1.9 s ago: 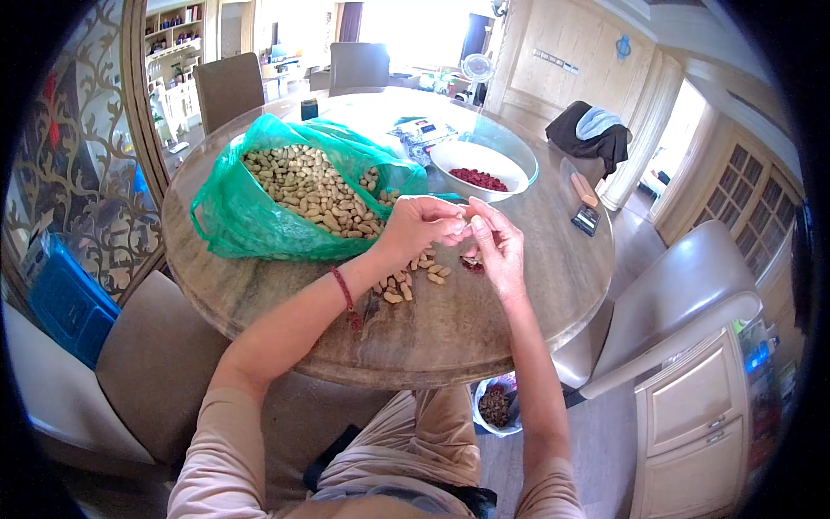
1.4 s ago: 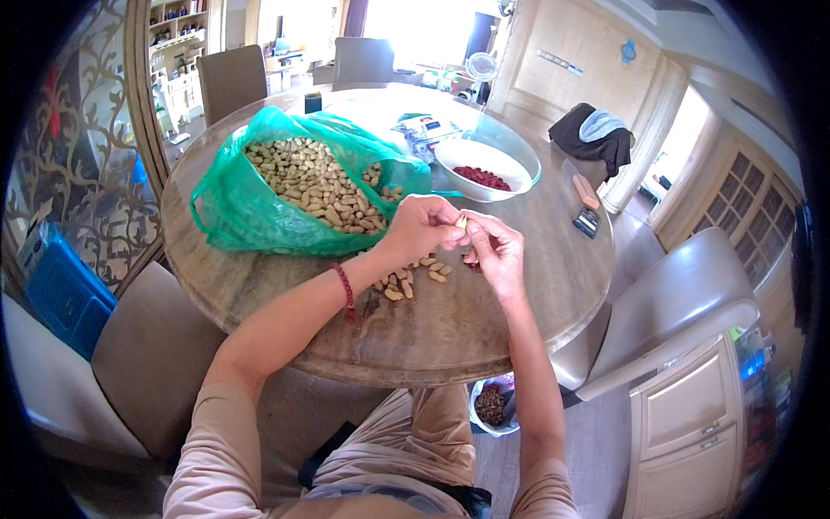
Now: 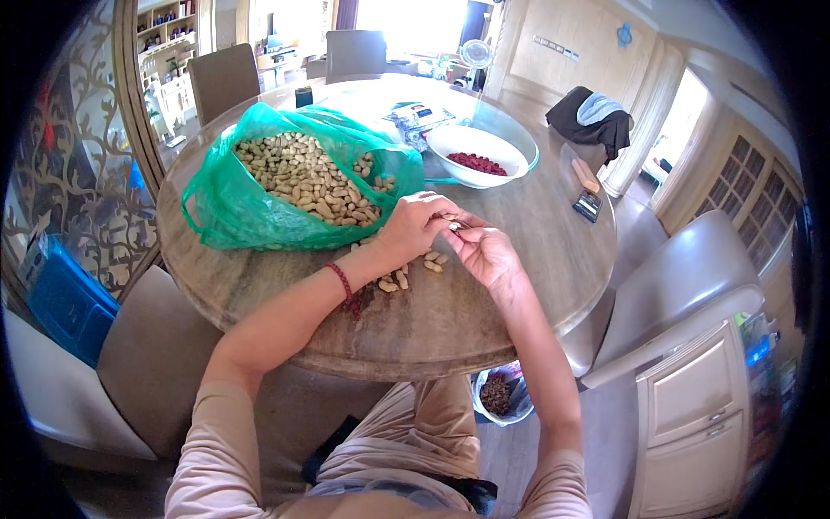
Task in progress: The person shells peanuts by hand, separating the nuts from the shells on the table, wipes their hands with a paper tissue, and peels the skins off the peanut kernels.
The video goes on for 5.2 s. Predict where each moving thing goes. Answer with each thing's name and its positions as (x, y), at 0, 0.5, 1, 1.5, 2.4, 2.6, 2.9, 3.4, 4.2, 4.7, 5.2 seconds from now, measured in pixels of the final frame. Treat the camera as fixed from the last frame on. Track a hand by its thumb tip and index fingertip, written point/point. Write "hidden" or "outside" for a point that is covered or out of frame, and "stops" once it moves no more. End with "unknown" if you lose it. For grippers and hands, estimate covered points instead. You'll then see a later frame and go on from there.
peanut in shell: (454, 224) (451, 208) (446, 209) hidden hidden hidden hidden hidden hidden hidden hidden
left hand: (450, 220)/(457, 210) (445, 210)/(445, 205) (447, 218)/(444, 207) (447, 259)/(441, 246) (456, 212)/(463, 213) (454, 210)/(461, 213) (455, 212)/(458, 212) (457, 220)/(460, 215) (455, 224)/(459, 220) (451, 206)/(455, 208) (454, 219)/(459, 214)
right hand: (461, 225)/(448, 210) (454, 218)/(449, 211) (451, 212)/(444, 216) (495, 223)/(499, 230) (467, 220)/(466, 205) (467, 219)/(468, 202) (464, 217)/(466, 206) (464, 219)/(465, 217) (456, 225)/(459, 227) (468, 214)/(463, 212) (460, 222)/(458, 223)

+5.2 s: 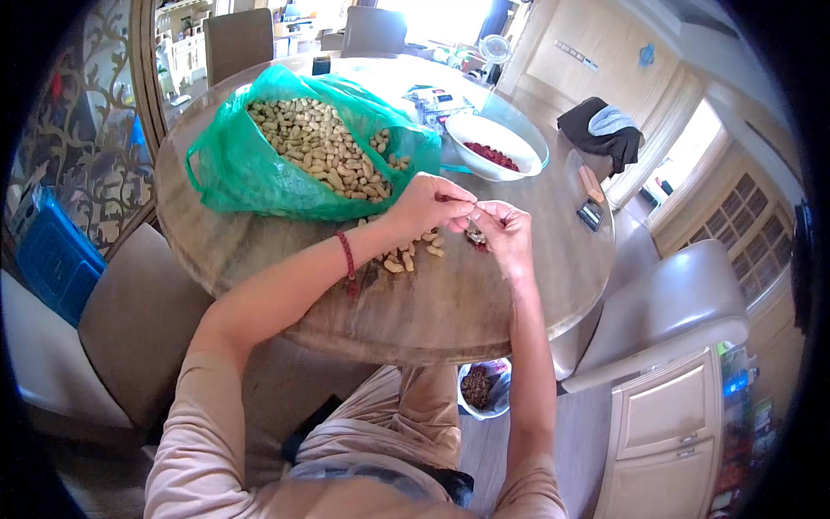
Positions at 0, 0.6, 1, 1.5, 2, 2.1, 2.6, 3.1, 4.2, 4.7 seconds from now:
left hand: (470, 207)/(475, 203) (441, 242)/(438, 235) (463, 218)/(466, 208) (467, 216)/(473, 201) (471, 220)/(482, 205) (472, 216)/(481, 203) (470, 210)/(473, 203) (471, 204)/(471, 197) (468, 203)/(469, 197) (447, 220)/(453, 215)
right hand: (474, 211)/(471, 212) (502, 223)/(506, 226) (489, 207)/(487, 206) (474, 211)/(474, 208) (477, 209)/(478, 220) (477, 206)/(475, 216) (474, 206)/(470, 213) (488, 199)/(473, 207) (479, 200)/(471, 205) (457, 245)/(458, 241)

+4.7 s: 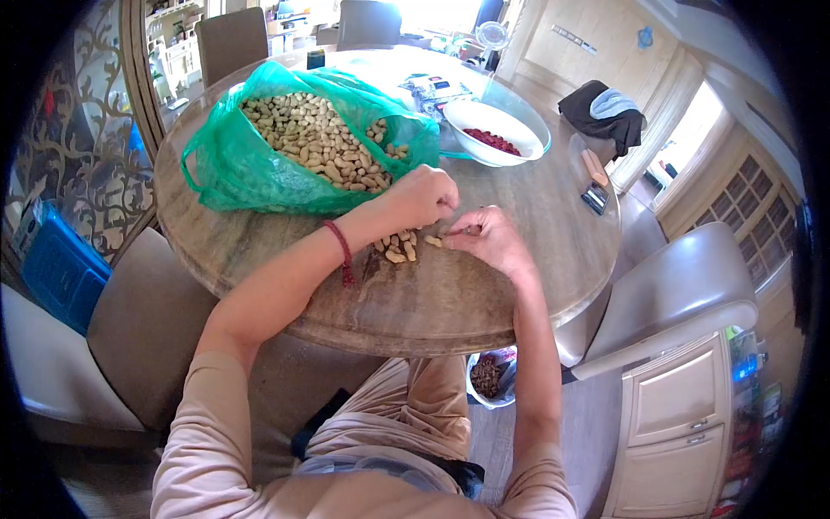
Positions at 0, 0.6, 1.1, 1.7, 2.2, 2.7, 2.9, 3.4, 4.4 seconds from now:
peanut in shell: hidden (461, 225) (474, 189) (476, 196) (478, 202) (477, 187) (477, 188) (481, 195) (481, 194)
left hand: (448, 207)/(454, 203) (452, 226)/(451, 219) (465, 195)/(460, 190) (475, 202)/(468, 194) (472, 210)/(482, 195) (476, 197)/(479, 187) stops
right hand: (459, 233)/(460, 228) (479, 223)/(476, 215) (479, 202)/(478, 198) (476, 199)/(476, 199) (479, 201)/(485, 212) (486, 189)/(483, 187) (483, 190)/(485, 184) (481, 195)/(480, 182) (468, 200)/(471, 177)

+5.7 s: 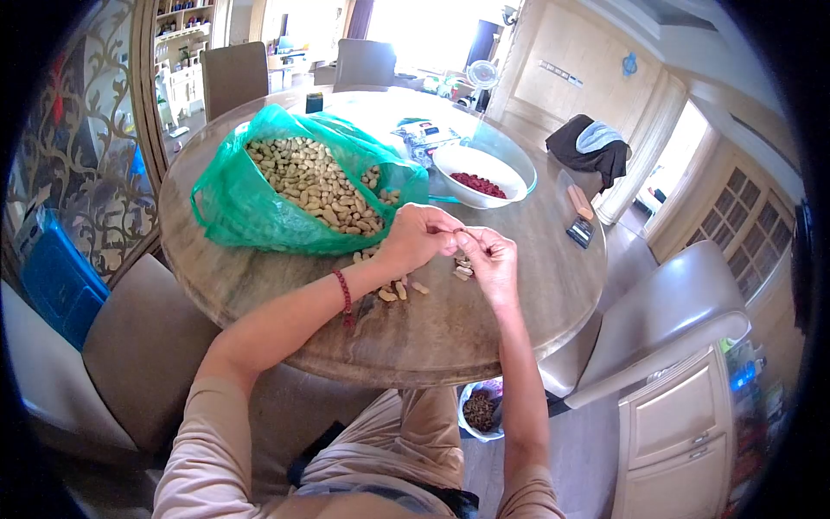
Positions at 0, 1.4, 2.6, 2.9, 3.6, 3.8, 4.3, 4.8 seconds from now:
peanut in shell: hidden hidden (443, 239) (451, 234) (456, 243) (467, 241) (463, 238) (460, 232)
left hand: (459, 237)/(460, 229) (430, 241)/(436, 234) (443, 227)/(446, 224) (447, 224)/(452, 220) (454, 238)/(463, 234) (460, 248)/(471, 238) (455, 239)/(459, 233) (456, 240)/(464, 230)
right hand: (464, 234)/(458, 238) (483, 247)/(485, 249) (467, 238)/(468, 238) (456, 241)/(462, 233) (456, 243)/(461, 247) (465, 242)/(474, 254) (464, 237)/(461, 243) (465, 236)/(461, 238)

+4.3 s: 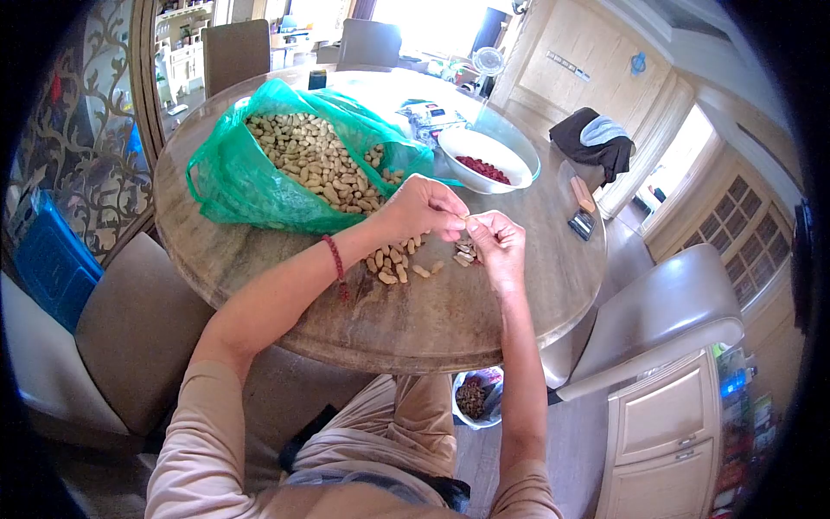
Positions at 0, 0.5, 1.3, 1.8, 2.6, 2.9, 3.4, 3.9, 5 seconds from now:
left hand: (461, 222)/(465, 217) (461, 224)/(469, 214) (449, 241)/(453, 237) (461, 217)/(459, 211) (466, 240)/(478, 223) (463, 234)/(474, 221) (464, 224)/(471, 214) (449, 230)/(464, 210) (468, 211)/(472, 220)
right hand: (470, 221)/(467, 227) (471, 220)/(466, 222) (483, 228)/(487, 229) (469, 221)/(472, 216) (471, 227)/(479, 240) (470, 224)/(472, 239) (480, 216)/(468, 221) (480, 226)/(478, 228) (484, 229)/(473, 232)

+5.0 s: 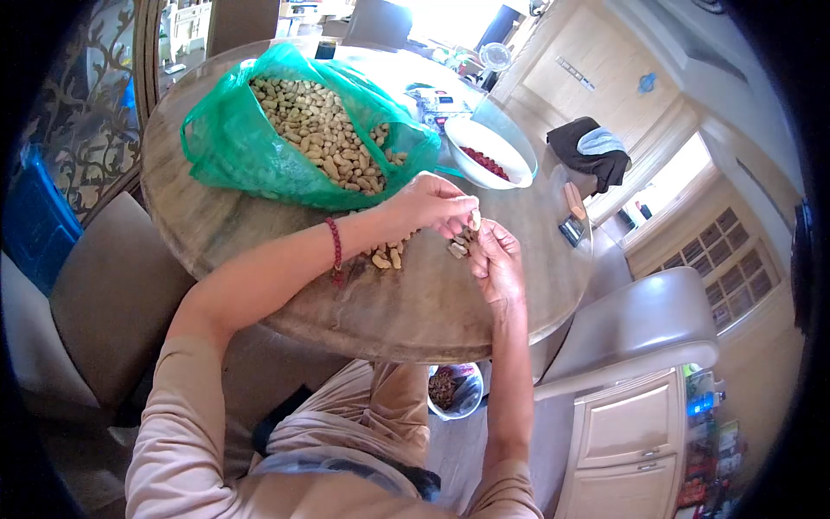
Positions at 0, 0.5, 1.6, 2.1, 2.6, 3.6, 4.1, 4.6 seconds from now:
left hand: (474, 204)/(475, 213) (475, 222)/(478, 217) (471, 222)/(478, 212) (462, 224)/(469, 217) (459, 234)/(465, 228) (468, 220)/(468, 208) (467, 220)/(472, 212) (465, 224)/(465, 219)
right hand: (486, 224)/(475, 225) (488, 223)/(479, 217) (482, 222)/(477, 212) (470, 226)/(468, 219) (467, 228)/(467, 236) (495, 223)/(488, 229) (483, 230)/(482, 226) (471, 233)/(470, 229)

